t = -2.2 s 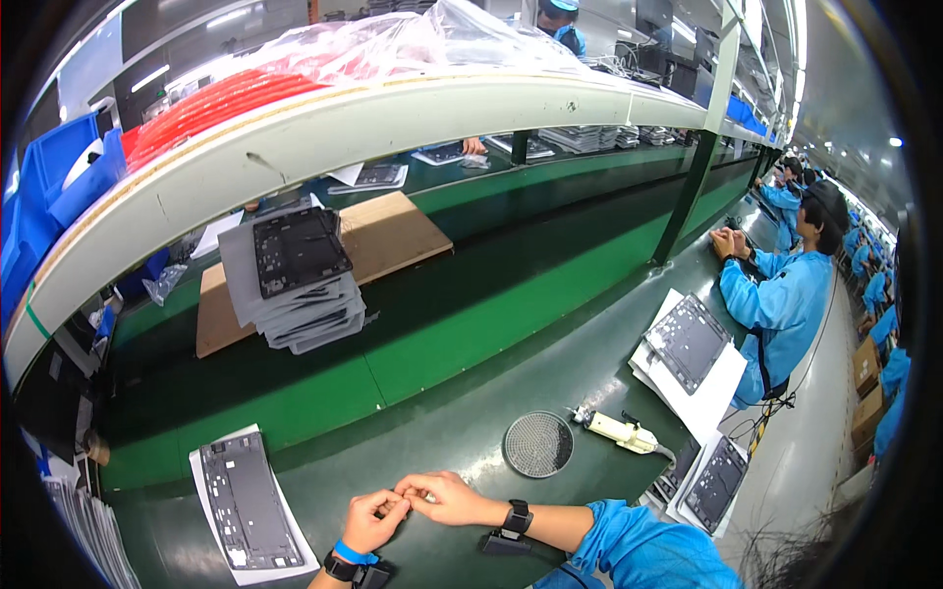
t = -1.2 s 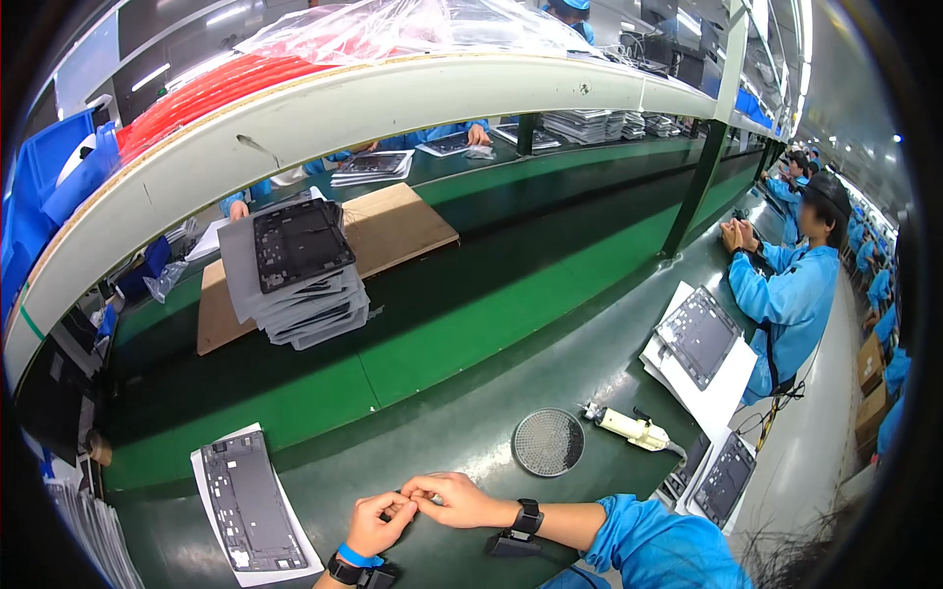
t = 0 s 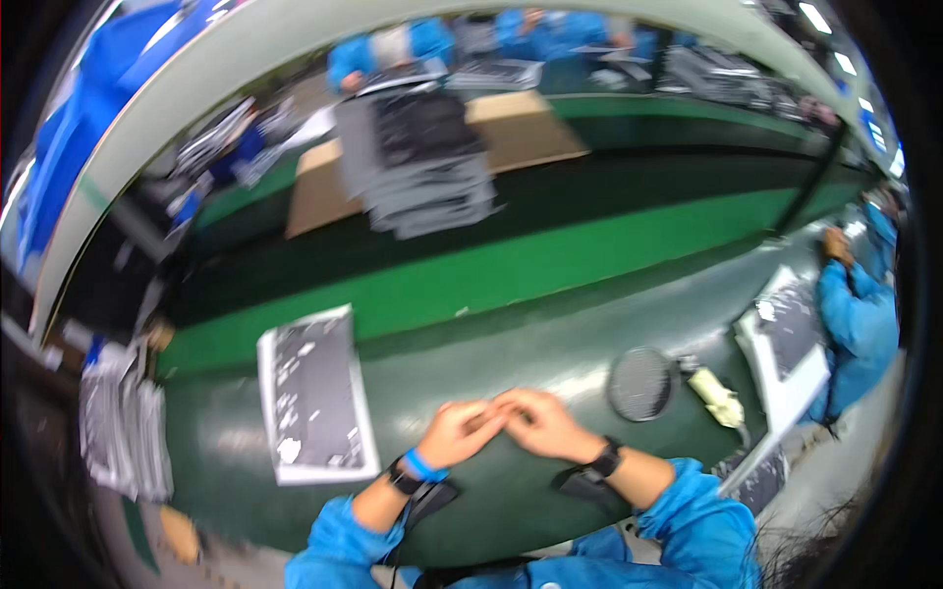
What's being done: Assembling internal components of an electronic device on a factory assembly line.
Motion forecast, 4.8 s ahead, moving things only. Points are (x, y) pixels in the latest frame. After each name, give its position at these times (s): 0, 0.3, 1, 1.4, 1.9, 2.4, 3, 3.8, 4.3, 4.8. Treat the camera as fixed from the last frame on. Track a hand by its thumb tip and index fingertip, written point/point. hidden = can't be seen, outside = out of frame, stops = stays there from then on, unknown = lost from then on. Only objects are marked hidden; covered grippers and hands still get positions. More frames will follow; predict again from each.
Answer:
left hand: (504, 420)/(501, 419) (505, 418)/(502, 419) (506, 420)/(505, 417) (500, 421)/(498, 419) (504, 417)/(503, 415) (508, 414)/(505, 414) (498, 420)/(492, 422) (491, 413)/(490, 415) (477, 461)/(476, 466) (423, 585)/(431, 562)
right hand: (507, 416)/(498, 408) (509, 415)/(501, 407) (510, 414)/(500, 404) (504, 417)/(495, 407) (507, 415)/(497, 403) (509, 411)/(501, 400) (502, 411)/(496, 407) (502, 410)/(491, 402) (513, 451)/(508, 445) (588, 588)/(581, 584)

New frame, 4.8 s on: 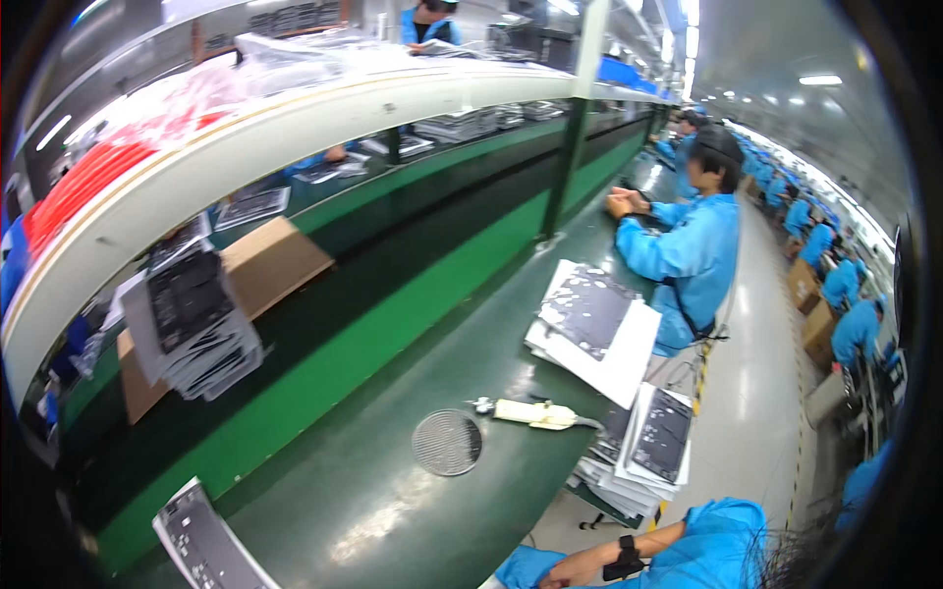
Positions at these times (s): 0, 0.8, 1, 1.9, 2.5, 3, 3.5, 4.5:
left hand: outside outside/(356, 585) outside (361, 510)/(361, 513) (363, 516)/(361, 517) (376, 518)/(373, 515) (368, 524)/(365, 524) (372, 521)/(370, 516)
right hand: outside outside outside (365, 481)/(362, 478) (362, 497)/(365, 496) (373, 505)/(376, 503) (362, 512)/(366, 510) (375, 522)/(375, 516)

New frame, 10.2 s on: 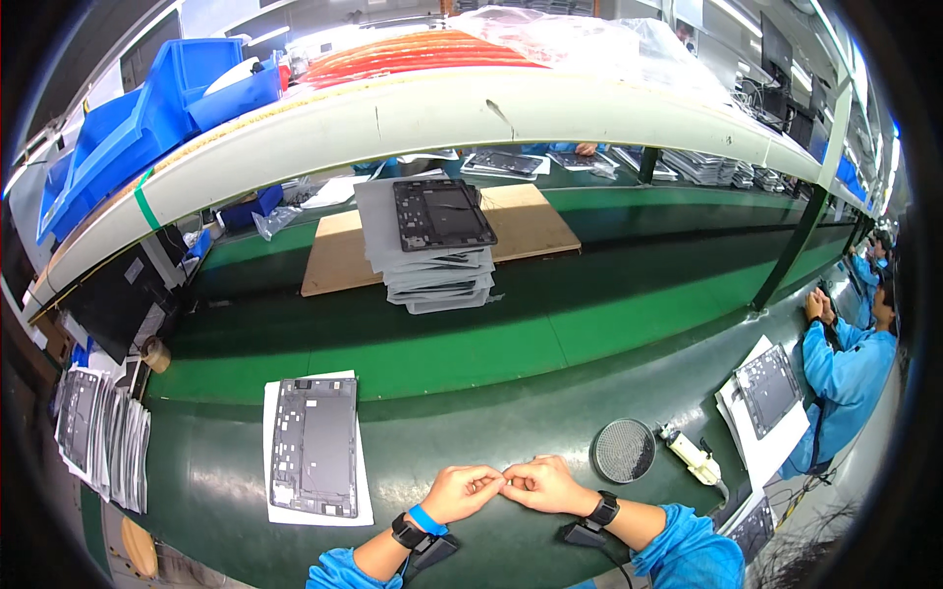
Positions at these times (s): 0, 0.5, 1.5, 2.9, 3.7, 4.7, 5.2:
left hand: (502, 482)/(501, 479) (501, 484)/(502, 478) (501, 483)/(503, 477) (506, 494)/(507, 474) (471, 480)/(469, 440) (491, 479)/(482, 449) (472, 479)/(476, 463)
right hand: (504, 488)/(506, 483) (503, 489)/(505, 484) (504, 484)/(505, 481) (511, 475)/(504, 474) (489, 427)/(491, 428) (487, 459)/(487, 454) (462, 491)/(466, 473)

